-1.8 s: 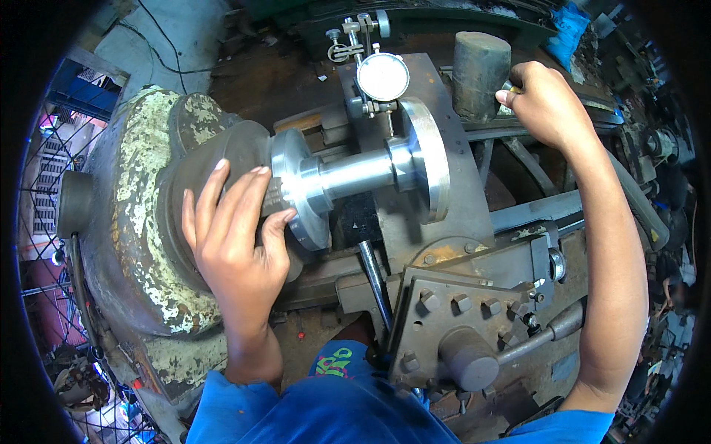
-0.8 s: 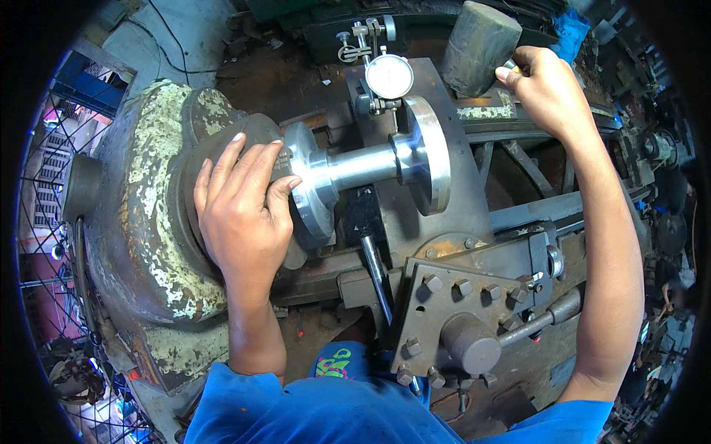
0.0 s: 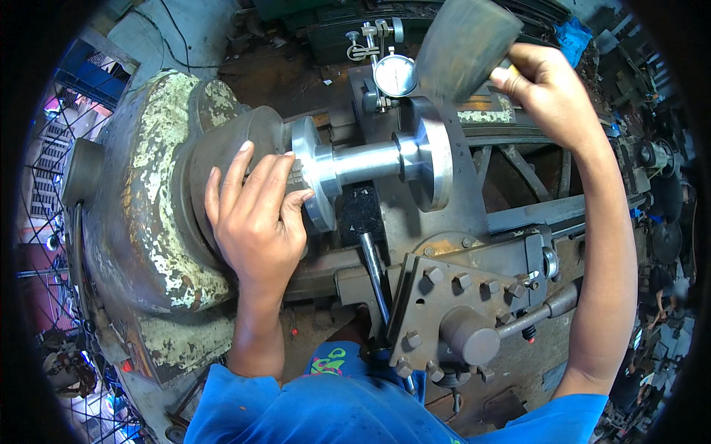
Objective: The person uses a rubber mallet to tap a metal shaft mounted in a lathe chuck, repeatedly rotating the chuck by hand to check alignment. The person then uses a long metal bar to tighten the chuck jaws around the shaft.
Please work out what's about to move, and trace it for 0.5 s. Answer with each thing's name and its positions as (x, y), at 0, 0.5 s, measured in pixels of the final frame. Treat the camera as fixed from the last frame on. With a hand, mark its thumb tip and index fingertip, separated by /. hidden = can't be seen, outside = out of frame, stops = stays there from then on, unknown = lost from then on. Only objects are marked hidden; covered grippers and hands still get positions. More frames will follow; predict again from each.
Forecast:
black rubber mallet: (467, 49) (507, 44)
round lathe chuck: (239, 172) (251, 180)
right hand: (491, 71)/(489, 65) (548, 49)/(563, 51)

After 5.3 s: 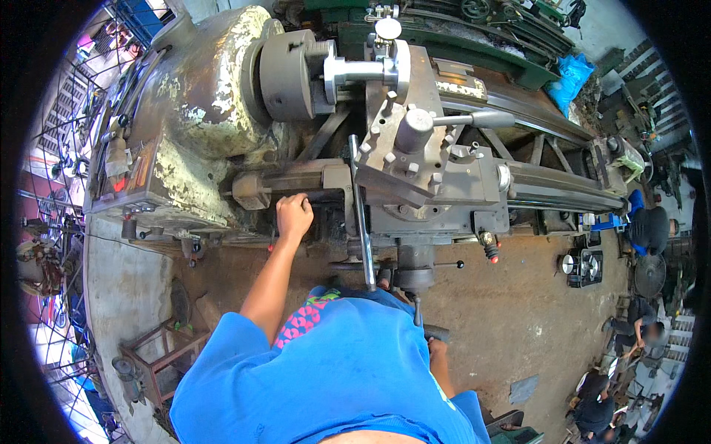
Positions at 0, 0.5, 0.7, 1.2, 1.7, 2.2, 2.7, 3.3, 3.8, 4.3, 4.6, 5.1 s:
black rubber mallet: (438, 333) (438, 334) (439, 334) (529, 259) (508, 294) (482, 328) (499, 305) (612, 198) (494, 64) (490, 66) (488, 68) (484, 75)
round lathe chuck: (291, 75) (291, 75) (291, 75) (287, 80) (280, 83) (281, 84) (279, 84) (307, 86) (303, 90) (285, 91) (286, 91) (290, 94)
shiny flanged metal shaft: (364, 71) (364, 71) (364, 71) (362, 73) (358, 77) (356, 76) (356, 77) (378, 79) (374, 82) (366, 83) (368, 81) (365, 76)
left hand: (306, 200)/(305, 196) (306, 197)/(305, 193) (307, 168)/(307, 164) (365, 98)/(364, 90) (348, 74)/(356, 79) (350, 68)/(354, 79) (339, 74)/(351, 78) (378, 69)/(381, 76) (381, 80)/(379, 88) (346, 78)/(353, 85) (362, 88)/(363, 93) (325, 31)/(321, 27)
right hand: (430, 337)/(429, 343) (419, 343)/(417, 349) (435, 334)/(432, 340) (519, 266)/(516, 272) (499, 299)/(497, 306) (473, 331)/(470, 337) (490, 312)/(488, 318) (587, 215)/(597, 212) (495, 80)/(507, 73) (495, 91)/(501, 78) (495, 92)/(500, 79) (491, 99)/(496, 84)

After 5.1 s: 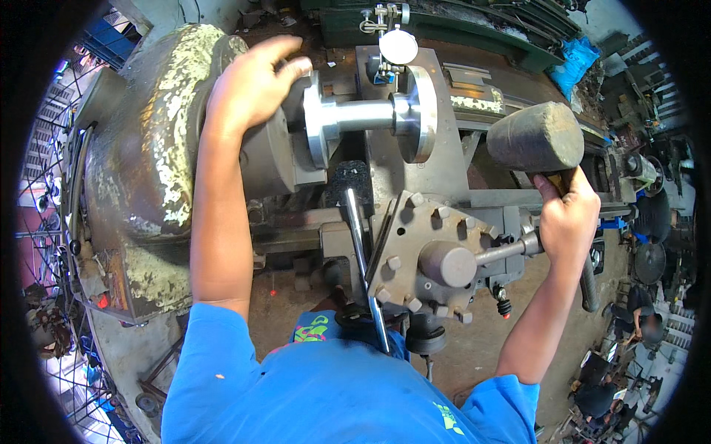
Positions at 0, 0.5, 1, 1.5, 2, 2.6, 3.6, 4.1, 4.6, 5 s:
black rubber mallet: (535, 138) (537, 155) (540, 161) (541, 165) stops
round lathe chuck: (267, 139) (268, 120) (254, 121) (262, 115) (267, 121) (262, 108) (266, 128) (271, 122) (272, 114) (266, 110)
left hand: (301, 59)/(295, 48) (301, 92)/(289, 77) (314, 185)/(298, 160) (283, 200)/(273, 184) (296, 80)/(292, 53) (294, 134)/(283, 108) (296, 58)/(285, 47) (296, 65)/(282, 53) (294, 76)/(278, 60) (289, 96)/(275, 72)
right hand: (540, 178)/(548, 154) (543, 188)/(548, 165) (541, 189)/(550, 170) (540, 190)/(549, 178) (540, 187)/(548, 176) (543, 195)/(551, 183) (539, 188)/(549, 175) (545, 198)/(552, 178) (546, 200)/(550, 187) (543, 194)/(549, 185)

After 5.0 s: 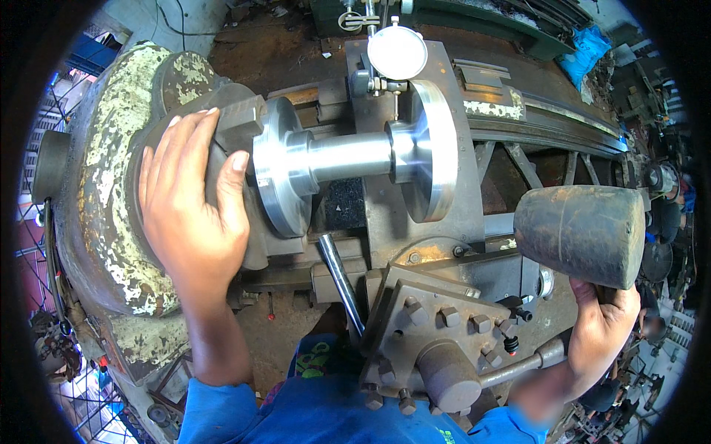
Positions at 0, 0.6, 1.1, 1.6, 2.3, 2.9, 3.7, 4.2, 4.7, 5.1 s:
black rubber mallet: (579, 235) (579, 235) (579, 235) (578, 229) (577, 228) (576, 229) (575, 222) (575, 201) (566, 185) (566, 185)
round lathe chuck: (208, 178) (202, 174) (206, 175) (223, 177) (204, 168) (209, 179) (218, 188) (229, 169) (240, 172) (235, 161)
left hand: (237, 151)/(213, 115) (251, 233)/(220, 202) (274, 271)/(244, 251) (206, 154)/(190, 111) (252, 196)/(234, 149) (308, 303)/(301, 291) (240, 72)/(227, 47) (298, 263)/(286, 235) (262, 19)/(251, 5) (320, 319)/(319, 294)
right hand: (576, 272)/(586, 260) (575, 269)/(588, 255) (574, 269)/(586, 257) (572, 267)/(589, 243) (572, 268)/(589, 244) (573, 268)/(586, 249) (572, 267)/(585, 243) (578, 253)/(588, 229) (572, 235)/(582, 220) (569, 236)/(581, 223)

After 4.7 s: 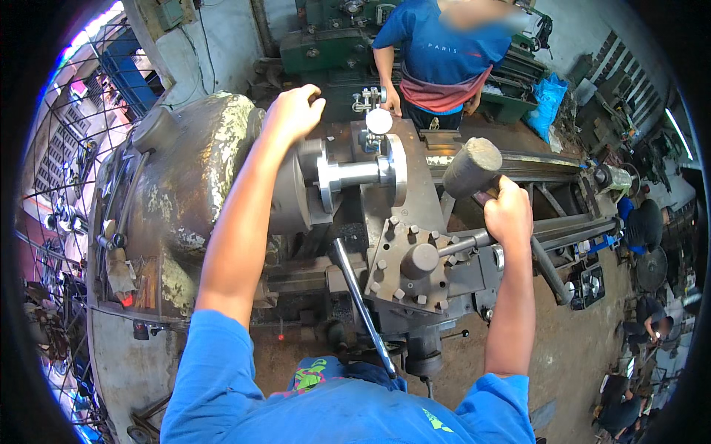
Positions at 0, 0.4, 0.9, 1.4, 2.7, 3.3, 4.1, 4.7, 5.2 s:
black rubber mallet: (472, 168) (471, 168) (472, 167) (467, 172) (466, 168) (468, 128) (503, 408) outside outside
left hand: (322, 101)/(314, 92) (333, 292)/(334, 270) (309, 130)/(296, 129) (326, 305)/(326, 301) (348, 323)/(346, 312) (350, 323)/(343, 314) (332, 391)/(330, 388) (369, 398)/(365, 394) (371, 426)/(363, 419)
right hand: (486, 193)/(492, 186) (485, 195)/(494, 189) (484, 195)/(491, 188) (484, 200)/(495, 194) (479, 195)/(491, 186) (496, 180)/(501, 174) outside outside outside

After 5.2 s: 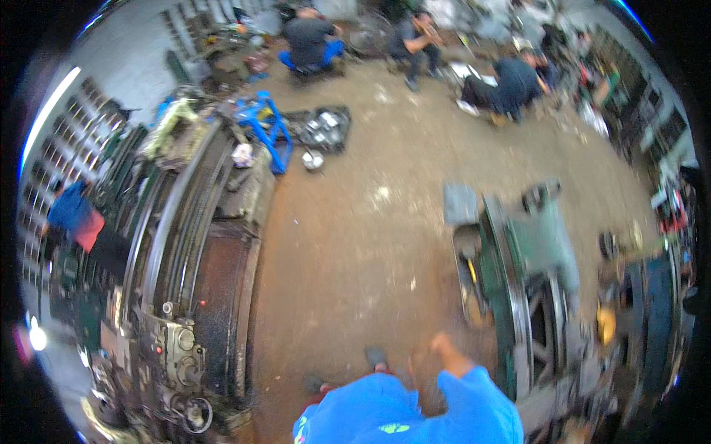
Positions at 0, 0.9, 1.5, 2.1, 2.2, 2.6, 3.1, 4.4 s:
long shiny metal bar: (158, 409) (158, 409) (151, 406) (157, 408) (159, 408) (165, 418) (155, 424) (107, 402)
left hand: outside (198, 427)/(198, 427) outside unknown
right hand: (430, 348)/(436, 343) (310, 362)/(311, 358) (169, 412)/(160, 405) (177, 417)/(167, 410) (180, 422)/(169, 408) (181, 430)/(179, 422) (171, 438)/(172, 436) (98, 398)/(101, 403)

